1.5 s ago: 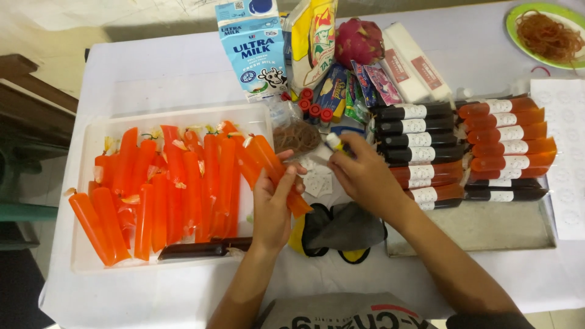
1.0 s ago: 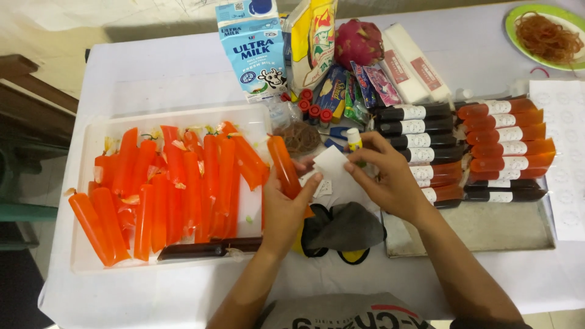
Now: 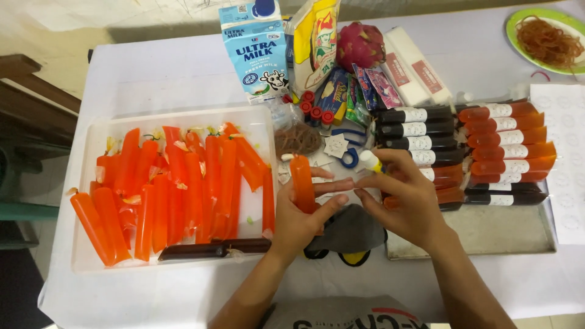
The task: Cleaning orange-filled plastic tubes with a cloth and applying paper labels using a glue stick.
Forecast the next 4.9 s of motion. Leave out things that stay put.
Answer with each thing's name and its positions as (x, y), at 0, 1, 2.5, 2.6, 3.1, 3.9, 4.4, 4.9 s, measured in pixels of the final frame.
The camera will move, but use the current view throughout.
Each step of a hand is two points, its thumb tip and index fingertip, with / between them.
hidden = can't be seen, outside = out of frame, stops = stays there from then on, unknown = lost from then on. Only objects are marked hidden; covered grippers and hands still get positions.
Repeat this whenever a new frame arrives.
orange-filled plastic tube: (304, 189) (311, 192) (309, 200) (310, 201) (310, 200) (310, 202) (310, 206) (301, 205)
glue stick: (373, 164) (373, 163) (366, 194) (370, 189) (368, 193) (371, 194) (391, 172) (404, 172)
left hand: (351, 198)/(331, 179) (344, 197)/(351, 182) (335, 194)/(341, 166) (337, 195)/(339, 167) (338, 195)/(340, 167) (338, 196)/(344, 167) (339, 201)/(345, 174) (333, 200)/(338, 173)
right hand: (360, 191)/(360, 186) (359, 191)/(360, 185) (351, 197)/(355, 179) (354, 191)/(360, 173) (352, 196)/(359, 176) (353, 195)/(360, 177) (380, 176)/(375, 161) (410, 174)/(388, 169)

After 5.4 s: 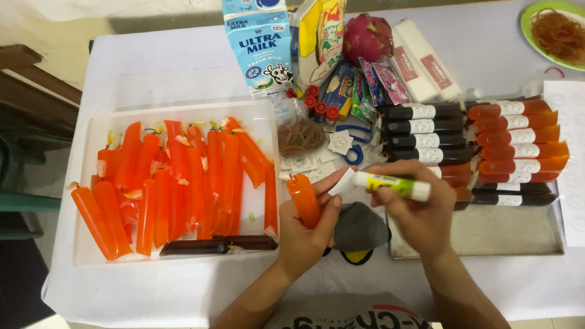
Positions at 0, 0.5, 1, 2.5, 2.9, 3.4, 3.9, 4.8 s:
orange-filled plastic tube: (305, 202) (305, 200) (306, 200) (296, 196) (297, 198) (296, 196) (294, 196) (300, 195)
glue stick: (392, 186) (364, 199) (364, 199) (352, 205) (364, 199) (368, 196) (377, 198) (360, 195)
white paper label: (344, 184) (337, 180) (339, 178) (330, 176) (334, 186) (334, 183) (331, 177) (331, 179)
left hand: (339, 198)/(346, 168) (337, 196)/(341, 163) (332, 205)/(340, 160) (321, 186)/(323, 162) (324, 188)/(329, 163) (325, 185)/(327, 159) (319, 187)/(322, 162) (328, 193)/(330, 167)
right hand: (376, 188)/(378, 172) (350, 202)/(353, 183) (349, 201)/(353, 182) (332, 202)/(335, 189) (344, 191)/(350, 181) (345, 191)/(350, 180) (359, 197)/(369, 183) (340, 192)/(344, 179)

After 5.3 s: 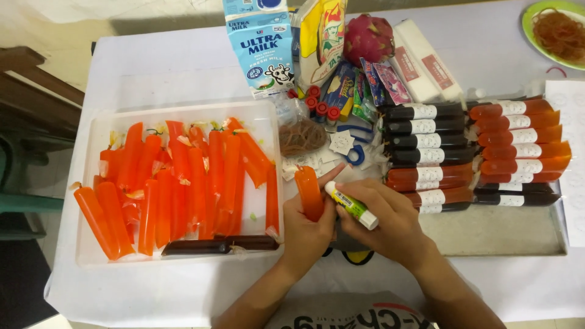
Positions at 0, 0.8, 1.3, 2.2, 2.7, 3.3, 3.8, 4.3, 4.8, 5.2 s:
orange-filled plastic tube: (310, 195) (306, 195) (300, 195) (297, 196) (297, 197) (299, 194) (303, 194) (310, 197) (303, 193) (311, 200)
glue stick: (351, 205) (384, 181) (362, 199) (360, 205) (383, 195) (357, 206) (357, 204) (373, 184) (392, 147) (368, 177)
white paper label: (340, 180) (340, 179) (332, 174) (331, 174) (330, 174) (333, 174) (336, 175) (342, 182) (346, 193) (358, 227)
left hand: (338, 195)/(342, 166) (334, 195)/(338, 168) (326, 190)/(329, 165) (325, 185)/(326, 167) (324, 187)/(325, 170) (328, 190)/(330, 168) (334, 194)/(336, 165) (335, 196)/(342, 173) (343, 201)/(339, 192) (356, 215)/(356, 209)
right hand: (331, 202)/(334, 189) (371, 177)/(373, 165) (338, 197)/(340, 181) (341, 201)/(346, 189) (363, 190)/(370, 177) (338, 201)/(344, 189) (333, 201)/(339, 185) (356, 183)/(363, 169) (395, 156)/(381, 161) (355, 210)/(352, 206)

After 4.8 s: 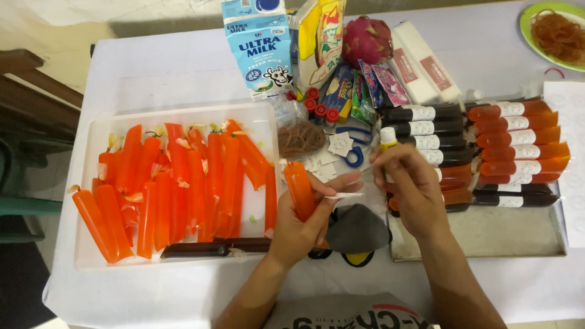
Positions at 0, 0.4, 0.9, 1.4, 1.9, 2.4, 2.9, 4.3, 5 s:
orange-filled plastic tube: (302, 196) (310, 203) (309, 196) (320, 179) (332, 177) (336, 179) (337, 181) (331, 182) (329, 184)
glue stick: (390, 149) (367, 179) (369, 179) (387, 164) (373, 165) (374, 164) (371, 163) (372, 174) (369, 173)
white paper label: (345, 196) (357, 229) (340, 216) (353, 187) (336, 186) stops
left hand: (342, 203)/(338, 194) (355, 218)/(354, 212) (355, 212)/(349, 198) (313, 181)/(321, 167) (314, 185)/(330, 155) (323, 186)/(331, 155) (325, 184)/(335, 157) (333, 189)/(324, 188) (323, 186)/(312, 178)
right hand: (394, 158)/(380, 163) (354, 213)/(351, 208) (350, 218)/(354, 210) (365, 189)/(369, 188) (347, 191)/(350, 190) (349, 188)/(350, 187) (346, 187)/(346, 189) (336, 191)/(345, 175) (330, 196)/(342, 180)

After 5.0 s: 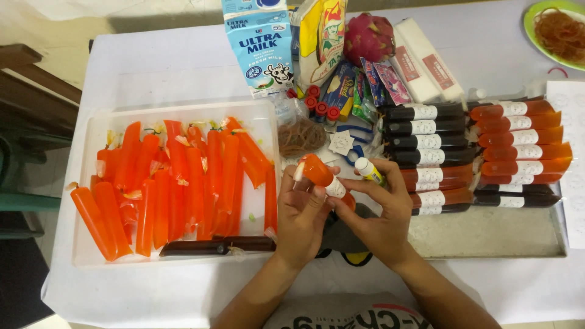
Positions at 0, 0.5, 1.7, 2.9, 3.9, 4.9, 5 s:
orange-filled plastic tube: (329, 183) (329, 180) (333, 180) (432, 192) (431, 190) (447, 189) (447, 189)
glue stick: (370, 173) (369, 165) (367, 162) (464, 170) (466, 167) (351, 178) (339, 186)
white paper label: (335, 188) (334, 186) (337, 186) (441, 192) stops
left hand: (323, 185)/(312, 177) (322, 180)/(314, 172) (329, 180)/(318, 170) (288, 171)/(277, 153) (288, 171)/(279, 154) (325, 232)/(336, 229) (333, 227)/(341, 230)
right hand: (330, 196)/(343, 179) (331, 195)/(343, 182) (331, 197)/(343, 181) (453, 202)/(455, 178) (443, 203)/(444, 181) (355, 199)/(343, 181) (356, 229)/(338, 194)

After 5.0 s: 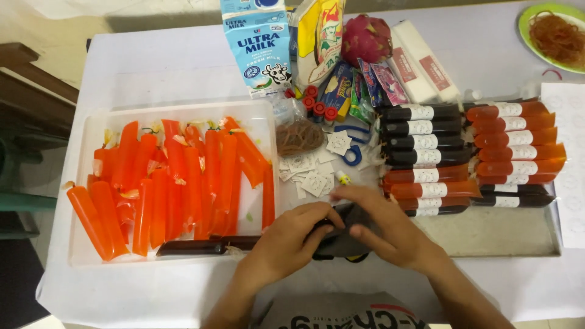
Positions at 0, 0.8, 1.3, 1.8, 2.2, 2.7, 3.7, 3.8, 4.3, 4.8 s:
gray and yellow cloth: (346, 234) (368, 249) (396, 209) (361, 216) (355, 225) (359, 226) (363, 223) (362, 222) (349, 222) (352, 224)
orange-filled plastic tube: (226, 183) (224, 180) (280, 201) (311, 222) (310, 217) (310, 215) (310, 214) (309, 214) (307, 217) (314, 215)
left hand: (329, 227)/(338, 229) (241, 178)/(221, 156) (292, 211)/(288, 188) (321, 233)/(324, 208) (320, 224)/(326, 202) (322, 223)/(325, 203) (321, 222)/(328, 202) (320, 222)/(325, 203) (317, 224)/(324, 204) (324, 223)/(328, 205)
right hand: (352, 228)/(335, 194) (404, 258)/(394, 263) (329, 223)/(338, 220) (367, 217)/(373, 193) (361, 205)/(359, 205) (361, 209)/(368, 209) (375, 206)/(372, 196) (376, 205)/(370, 191) (353, 219)/(350, 202) (360, 210)/(363, 207)

